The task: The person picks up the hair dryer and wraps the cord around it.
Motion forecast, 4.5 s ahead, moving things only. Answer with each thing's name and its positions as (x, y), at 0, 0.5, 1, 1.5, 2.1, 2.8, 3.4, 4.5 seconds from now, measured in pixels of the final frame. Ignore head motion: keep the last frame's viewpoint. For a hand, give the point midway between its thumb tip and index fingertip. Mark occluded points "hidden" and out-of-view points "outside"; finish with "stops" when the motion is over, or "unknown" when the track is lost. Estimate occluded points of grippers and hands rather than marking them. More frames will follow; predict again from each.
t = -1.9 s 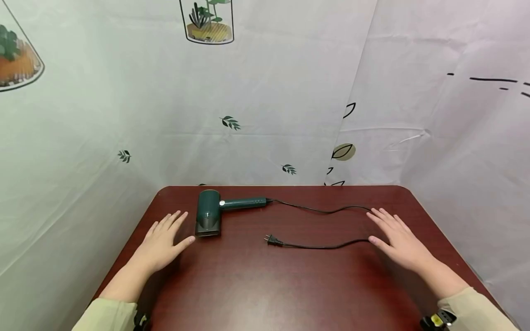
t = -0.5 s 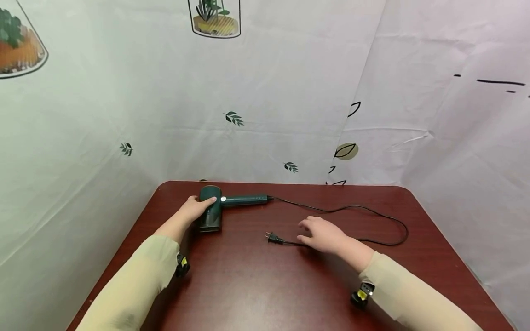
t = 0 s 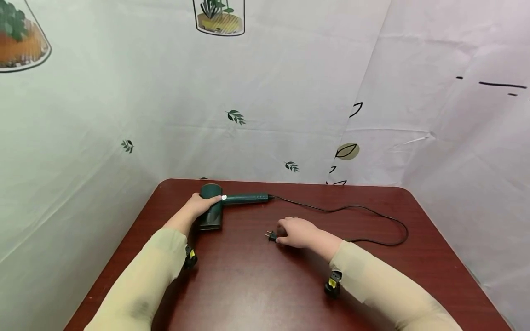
dark green hair dryer with black cord: (219, 200) (218, 200) (218, 200) (221, 200) (225, 202) (235, 205) (247, 213) (254, 226)
left hand: (203, 197) (204, 199) (205, 200) (206, 200) (212, 201) (222, 205) (235, 212) (243, 219)
right hand: (273, 237) (268, 239) (269, 237) (265, 234) (259, 216) (253, 200) (249, 189) (270, 166)

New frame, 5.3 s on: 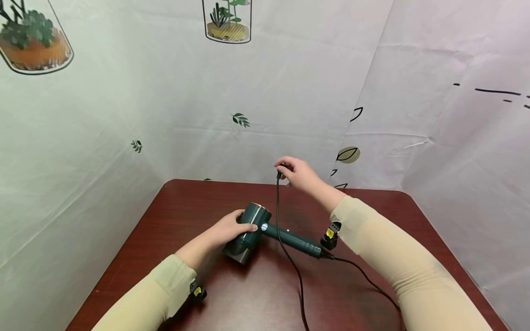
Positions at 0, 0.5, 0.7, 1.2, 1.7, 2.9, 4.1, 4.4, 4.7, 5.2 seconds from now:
dark green hair dryer with black cord: (258, 228) (257, 227) (256, 227) (256, 227) (256, 231) (253, 239) (243, 232) (240, 230) (239, 229) (234, 224)
left hand: (248, 221) (247, 221) (245, 221) (245, 221) (246, 225) (245, 230) (234, 224) (231, 224) (228, 223) (223, 220)
right hand: (272, 168) (276, 179) (285, 183) (297, 178) (315, 167) (356, 170) (384, 190) (390, 195) (396, 201) (408, 211)

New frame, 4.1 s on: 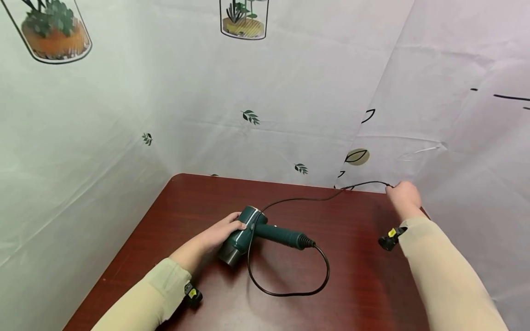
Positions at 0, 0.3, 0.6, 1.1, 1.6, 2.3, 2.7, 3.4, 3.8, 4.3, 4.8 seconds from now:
dark green hair dryer with black cord: (249, 230) (247, 228) (245, 226) (241, 221) (234, 209) (221, 201) (216, 200) (211, 198) (212, 198) (216, 198) (221, 199)
left hand: (241, 221) (238, 221) (236, 220) (230, 216) (219, 208) (207, 202) (199, 201) (191, 198) (191, 198) (194, 199) (200, 199)
right hand: (394, 193) (400, 199) (405, 206) (416, 216) (425, 223) (426, 233) (426, 237) (414, 231) (396, 237) (373, 247) (327, 243)

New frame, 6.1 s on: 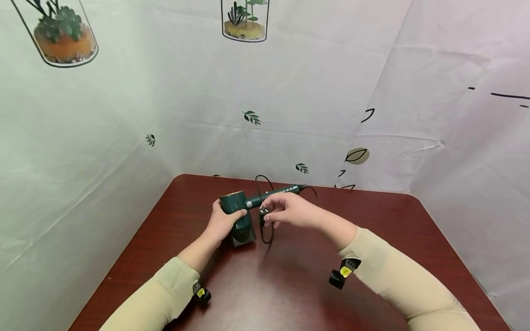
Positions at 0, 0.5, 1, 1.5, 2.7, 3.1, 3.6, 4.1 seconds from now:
dark green hair dryer with black cord: (244, 208) (251, 217) (256, 224) (259, 233) (257, 238) (256, 241) stops
left hand: (228, 206) (236, 211) (242, 218) (246, 222) (247, 229) (247, 231) (248, 233) (248, 236)
right hand: (260, 217) (261, 192) (271, 171) (291, 154) (306, 177) (316, 179) (332, 179) (348, 188)

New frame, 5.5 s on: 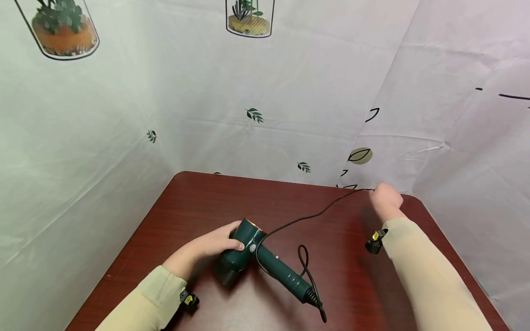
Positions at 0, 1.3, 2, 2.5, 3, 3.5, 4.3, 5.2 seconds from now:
dark green hair dryer with black cord: (248, 249) (234, 233) (224, 209) (221, 205) (228, 204) (232, 204) (242, 214) (252, 232)
left hand: (242, 240) (223, 225) (210, 211) (205, 205) (212, 203) (214, 204) (225, 208) (239, 222)
right hand: (374, 196) (400, 213) (382, 217) (381, 226) (365, 225) (337, 229) (281, 212) (285, 146)

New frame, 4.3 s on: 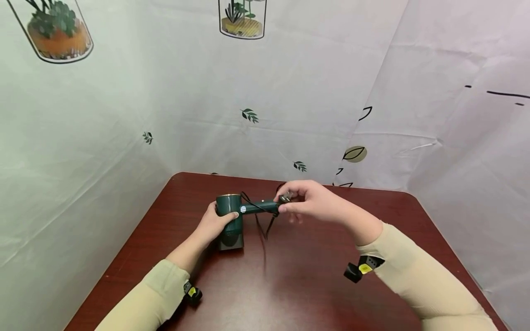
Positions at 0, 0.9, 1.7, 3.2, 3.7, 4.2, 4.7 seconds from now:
dark green hair dryer with black cord: (238, 212) (248, 230) (250, 236) (251, 244) (250, 249) (245, 244) (244, 241)
left hand: (221, 208) (236, 221) (238, 226) (243, 235) (243, 239) (238, 235) (236, 232)
right hand: (275, 209) (278, 145) (290, 158) (333, 163) (344, 165) (355, 179) (366, 191)

